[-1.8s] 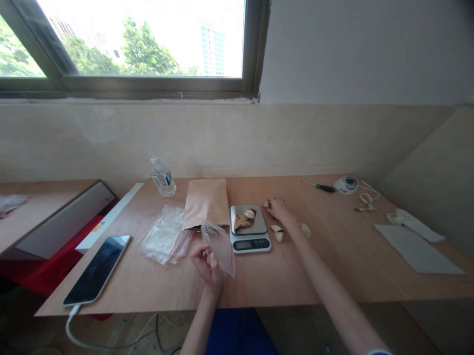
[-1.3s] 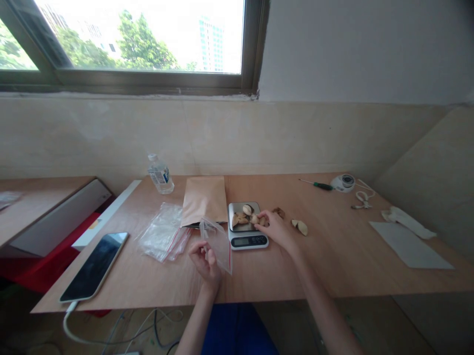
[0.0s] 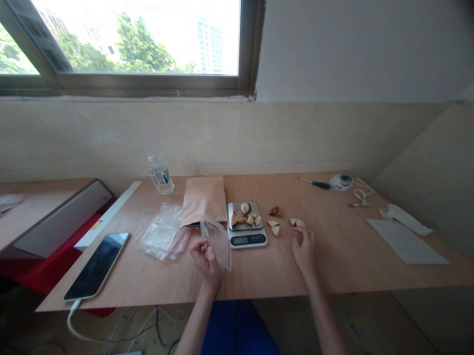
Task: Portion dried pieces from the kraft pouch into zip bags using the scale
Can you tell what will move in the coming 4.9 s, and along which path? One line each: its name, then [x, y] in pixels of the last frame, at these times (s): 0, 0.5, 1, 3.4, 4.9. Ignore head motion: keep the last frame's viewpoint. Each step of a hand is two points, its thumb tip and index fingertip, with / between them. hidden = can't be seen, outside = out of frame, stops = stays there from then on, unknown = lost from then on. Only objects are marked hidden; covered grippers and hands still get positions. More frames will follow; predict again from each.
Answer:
clear zip bag with red seal: [218, 242] [218, 238] [219, 235] [225, 248] [223, 231]
bunch of dried slices: [246, 216] [246, 216] [246, 216] [221, 236] [222, 232]
right hand: [297, 235]/[293, 229] [297, 235]/[294, 230] [277, 228]/[273, 223] [224, 230]/[221, 230] [232, 244]/[240, 217]

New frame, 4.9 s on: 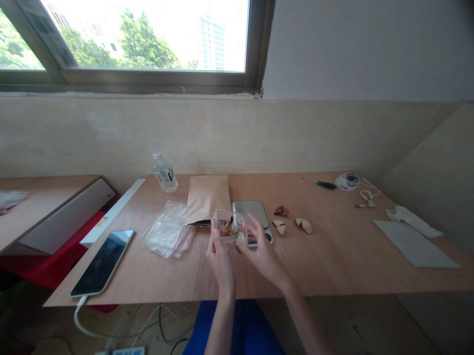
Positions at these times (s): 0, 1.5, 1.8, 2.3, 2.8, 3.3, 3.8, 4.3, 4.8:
clear zip bag with red seal: [230, 230] [255, 244] [257, 244] [258, 244] [257, 246] [258, 248] [258, 250] [257, 249] [254, 247]
bunch of dried slices: [229, 231] [259, 249] [262, 249] [264, 251] [264, 252] [264, 254] [265, 254] [264, 255] [259, 251]
left hand: [215, 232]/[213, 220] [233, 235]/[236, 233] [232, 235]/[234, 232] [234, 236]/[235, 235] [234, 235]/[233, 235] [239, 239]/[241, 237] stops
right hand: [239, 243]/[246, 217] [274, 232]/[271, 233] [279, 234]/[272, 230] [281, 235]/[278, 232] [281, 236]/[278, 233] [275, 236]/[273, 233] [278, 239]/[276, 236] [272, 238]/[270, 236] [268, 237]/[267, 235]

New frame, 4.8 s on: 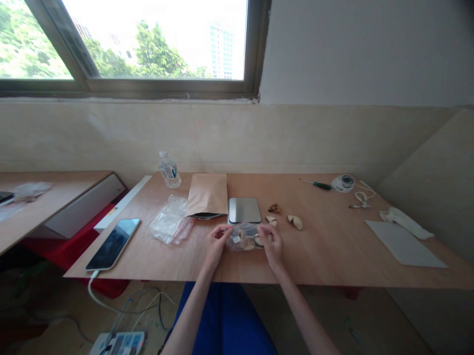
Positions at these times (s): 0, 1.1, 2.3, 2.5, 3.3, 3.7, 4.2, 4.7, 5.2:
bunch of dried slices: [250, 242] [247, 244] [248, 245] [247, 246] [246, 246] [246, 246] [246, 248] stops
left hand: [232, 231]/[233, 229] [235, 234]/[236, 232] [238, 235]/[239, 234] [238, 236]/[239, 235] [236, 235]/[237, 235] [237, 235]/[239, 235] [238, 237]/[239, 237] [240, 239]/[241, 238] [240, 238]/[242, 239]
right hand: [259, 229]/[258, 228] [255, 232]/[254, 230] [252, 235]/[251, 234] [252, 234]/[251, 235] [253, 234]/[251, 233] [252, 234]/[250, 234] [251, 236]/[250, 236] [248, 239]/[246, 239] [247, 237]/[245, 237]

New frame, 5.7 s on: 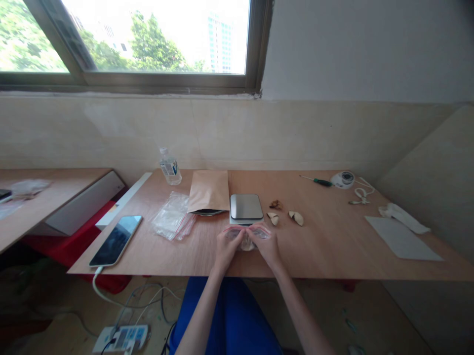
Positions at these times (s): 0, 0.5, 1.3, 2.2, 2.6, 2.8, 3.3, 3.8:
clear zip bag with red seal: [247, 238] [249, 240] [270, 205] [282, 193] stops
bunch of dried slices: [247, 243] [252, 246] [276, 214] [287, 197] stops
pale dried slice: [296, 217] [296, 217] hidden [288, 206] [246, 200] stops
pale dried wedge: [273, 218] [273, 218] [273, 218] [273, 218] [271, 215] [271, 214] [257, 206] [246, 207]
left hand: [243, 230]/[245, 230] [230, 217]/[232, 237] [222, 216]/[234, 223] [223, 225]/[231, 235] [220, 226]/[230, 235] [222, 226]/[232, 236] [222, 226]/[233, 236] [218, 225]/[228, 230]
right hand: [249, 229]/[249, 231] [266, 222]/[254, 230] [283, 204]/[280, 206] [285, 208]/[284, 203] [251, 204]/[250, 196] [270, 216]/[269, 210] [261, 207]/[256, 203] [255, 210]/[249, 203]

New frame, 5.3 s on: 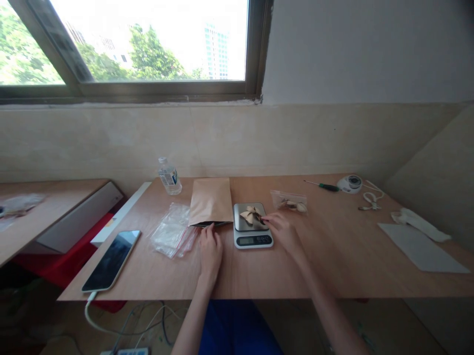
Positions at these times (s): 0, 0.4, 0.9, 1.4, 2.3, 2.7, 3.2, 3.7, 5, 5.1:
left hand: [215, 234]/[217, 225] [213, 229]/[215, 220] [219, 219]/[219, 215] [218, 222]/[220, 221] [219, 229]/[225, 224] [217, 231]/[222, 223] [241, 226]/[245, 219] [225, 228]/[229, 221] [240, 211]/[241, 209] [241, 211]/[243, 209]
right hand: [267, 221]/[262, 220] [273, 226]/[267, 218] [283, 228]/[278, 222] [287, 230]/[282, 223] [288, 230]/[285, 223] stops

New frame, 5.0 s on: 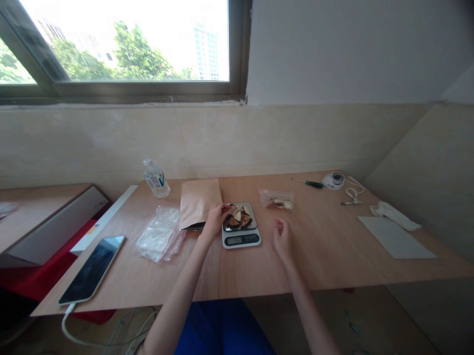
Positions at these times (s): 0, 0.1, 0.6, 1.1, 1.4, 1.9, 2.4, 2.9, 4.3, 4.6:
left hand: [229, 211]/[229, 209] [229, 211]/[231, 209] [215, 215]/[221, 211] [196, 236]/[200, 231] [198, 235]/[204, 224] [204, 224]/[206, 225] [205, 225]/[206, 224] [204, 223]/[204, 224] [183, 242]/[188, 235] [172, 245]/[170, 242]
right hand: [276, 227]/[275, 221] [276, 226]/[275, 221] [276, 227]/[275, 221] [276, 227]/[274, 221] [276, 227]/[274, 222] [276, 227]/[272, 222] [275, 227]/[272, 223] [269, 224]/[264, 221] [287, 239]/[280, 232] [287, 239]/[281, 231]

